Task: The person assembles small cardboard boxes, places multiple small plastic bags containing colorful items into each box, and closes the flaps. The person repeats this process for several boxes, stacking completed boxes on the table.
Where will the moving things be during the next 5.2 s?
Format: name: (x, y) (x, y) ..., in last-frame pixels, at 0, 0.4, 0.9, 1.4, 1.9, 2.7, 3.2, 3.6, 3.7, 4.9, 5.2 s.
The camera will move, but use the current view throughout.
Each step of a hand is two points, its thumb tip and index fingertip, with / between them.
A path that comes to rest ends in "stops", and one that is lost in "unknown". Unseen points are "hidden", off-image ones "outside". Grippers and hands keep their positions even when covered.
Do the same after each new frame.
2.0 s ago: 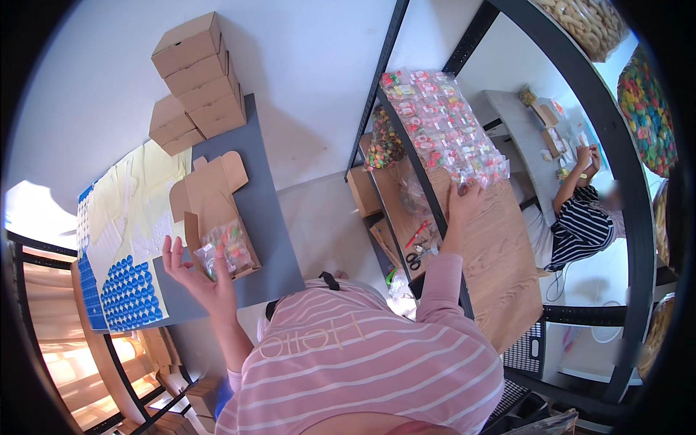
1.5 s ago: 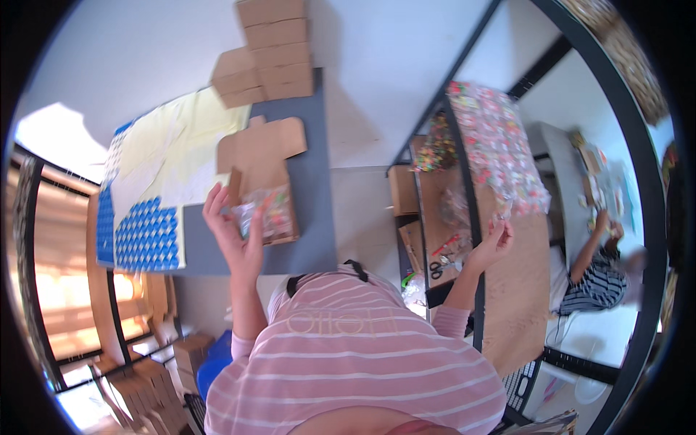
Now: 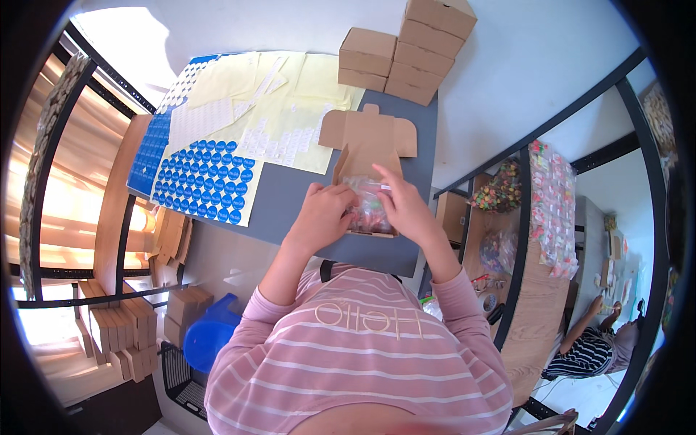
small clear bag of orange and red items: hidden hidden (555, 253) (557, 268) (548, 268) (482, 243) (473, 232) (429, 227) (423, 230) (305, 197) (316, 195)
small clear bag of orange and green items: (564, 268) (564, 268) (564, 268) (564, 268) (564, 268) (566, 267) (509, 255) (424, 221) (404, 221) (384, 187) (381, 187)
left hand: (351, 216)/(354, 206) (362, 215)/(370, 198) (370, 219)/(374, 202) (420, 232)/(430, 215) (475, 252)/(477, 240) (455, 237)/(460, 231) (459, 246)/(462, 223) (431, 243)/(432, 220) (418, 241)/(419, 221) (318, 196)/(315, 186) (330, 198)/(328, 186)
right hand: (378, 195)/(373, 166) (377, 219)/(376, 201) (498, 226)/(508, 220) (547, 271)/(557, 272) (524, 278)/(529, 279) (560, 285)/(563, 287) (516, 267)/(524, 264) (434, 238)/(450, 219) (425, 224)/(439, 195) (385, 199)/(386, 185) (387, 193)/(388, 187)

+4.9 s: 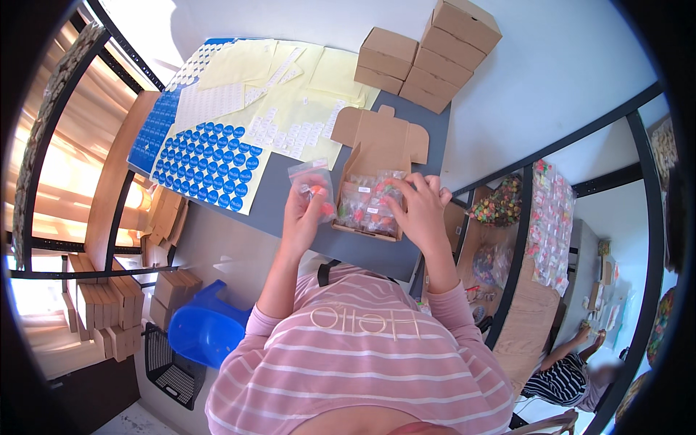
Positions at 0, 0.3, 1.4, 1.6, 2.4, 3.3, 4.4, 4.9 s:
small clear bag of orange and red items: (313, 190) (325, 190) (327, 190) (335, 191) (383, 162) (363, 183) (360, 191) (355, 186)
left hand: (323, 192)/(321, 181) (335, 194)/(334, 182) (336, 195)/(336, 183) (338, 195)/(340, 181) (343, 198)/(335, 172) (353, 217)/(355, 210) (370, 240)/(369, 212) (417, 260)/(431, 235)
right hand: (389, 201)/(392, 187) (392, 195)/(393, 190) (383, 220)/(386, 213) (381, 212)/(385, 197) (387, 172)/(387, 161) (375, 162)/(369, 151) (384, 196)/(381, 185) (495, 255)/(505, 250)

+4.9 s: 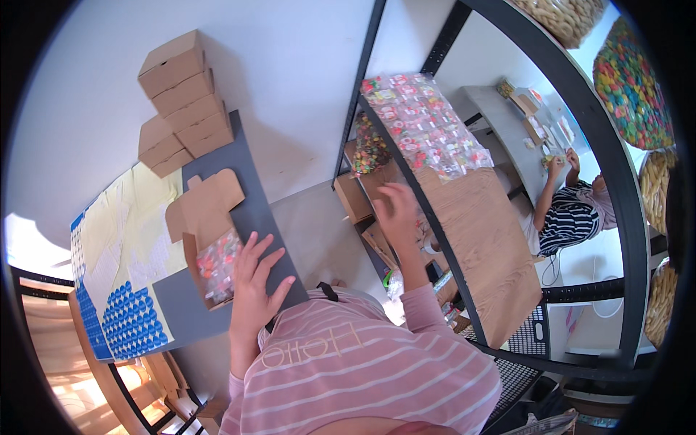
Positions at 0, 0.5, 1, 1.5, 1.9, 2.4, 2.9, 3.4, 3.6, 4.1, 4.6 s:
small clear bag of orange and pink items: (478, 160) (477, 160) (505, 169) (282, 220) (211, 265) (224, 266) (228, 257) (229, 262) (229, 262) (229, 262) hidden
small clear bag of colorful items: hidden hidden hidden hidden hidden hidden (441, 171) (453, 170) (452, 169) (445, 167) (201, 281)
left hand: (291, 280)/(281, 253) (327, 261)/(321, 237) (320, 264)/(312, 241) (267, 287)/(258, 278) (222, 270)/(215, 257) (234, 279)/(220, 264) (263, 287)/(250, 261) (285, 265)/(274, 243) (288, 263)/(277, 241) (220, 285)/(205, 269) (203, 311)/(192, 299)
right hand: (378, 202)/(383, 191) (480, 163)/(476, 167) (507, 174)/(505, 169) (304, 216)/(301, 199) (239, 253)/(231, 241) (251, 266)/(241, 256) (299, 222)/(296, 208) (461, 176)/(468, 180) (461, 171)/(464, 176) (459, 170)/(462, 169) (218, 252)/(207, 233)

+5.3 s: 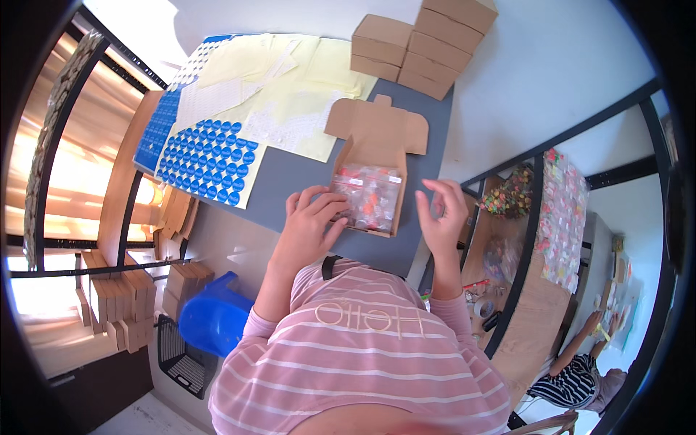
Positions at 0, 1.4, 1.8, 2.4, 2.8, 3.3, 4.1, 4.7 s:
small clear bag of yellow and green items: hidden (554, 295) (540, 259) (430, 202) (410, 168) (384, 175) (382, 183) (382, 183)
small clear bag of red, yellow and green items: hidden (538, 283) (512, 263) (403, 257) (308, 215) (288, 210) (334, 175) (362, 174)
left hand: (341, 221)/(345, 206) (435, 257)/(449, 242) (466, 273)/(480, 245) (395, 268)/(394, 257) (314, 220)/(312, 207) (296, 214)/(293, 199) (338, 183)/(328, 147) (363, 163)/(368, 150)
right hand: (420, 194)/(425, 183) (551, 293)/(555, 300) (525, 274)/(541, 267) (423, 231)/(435, 220) (406, 171)/(395, 125) (381, 178)/(364, 147) (352, 172)/(342, 144) (399, 193)/(408, 167)

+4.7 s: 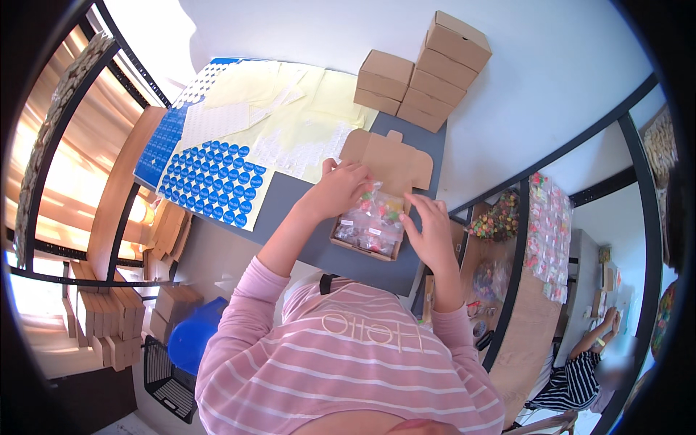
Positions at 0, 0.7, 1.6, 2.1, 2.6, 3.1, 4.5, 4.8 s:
bunch of small clear bags of colorful items: hidden (566, 286) (555, 291) (556, 295) (553, 291) (540, 315) stops
left hand: (367, 191)/(371, 179) (350, 221)/(364, 208) (436, 264)/(448, 247) (429, 276)/(437, 258) (423, 291)/(429, 275) (379, 261)/(370, 222) (370, 257)/(370, 221) (323, 190)/(326, 181)
right hand: (401, 218)/(409, 194) (374, 227)/(384, 200) (544, 294)/(543, 301) (560, 304)/(557, 304) (544, 291)/(547, 298) (543, 313)/(550, 318) (526, 318)/(537, 324) (484, 258)/(489, 252)

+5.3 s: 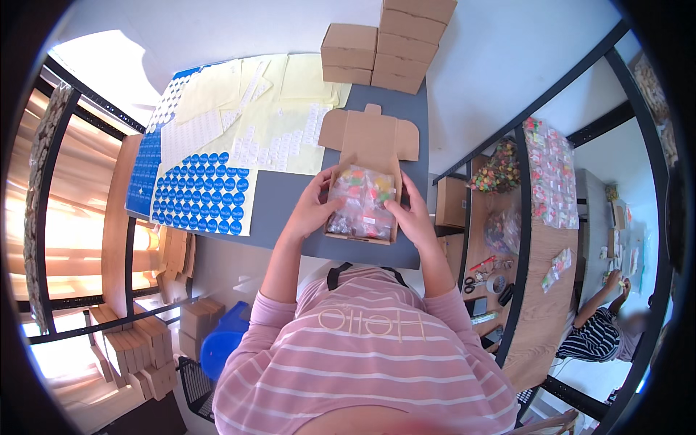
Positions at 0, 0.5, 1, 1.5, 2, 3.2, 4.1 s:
small cardboard box with flap lid: (364, 194) (365, 200) (367, 203) (368, 200) (374, 205) (378, 200) (378, 198)
left hand: (345, 200)/(339, 169) (336, 176)/(346, 172) (331, 162)/(338, 156) (335, 182)/(327, 159) (347, 202)/(334, 169) (375, 233)/(366, 192) (375, 231)/(366, 193)
right hand: (384, 201)/(397, 170) (391, 210)/(397, 182) (399, 198)/(427, 183) (403, 184)/(413, 161) (405, 180)/(412, 166) (387, 226)/(390, 205) (384, 225)/(387, 208)

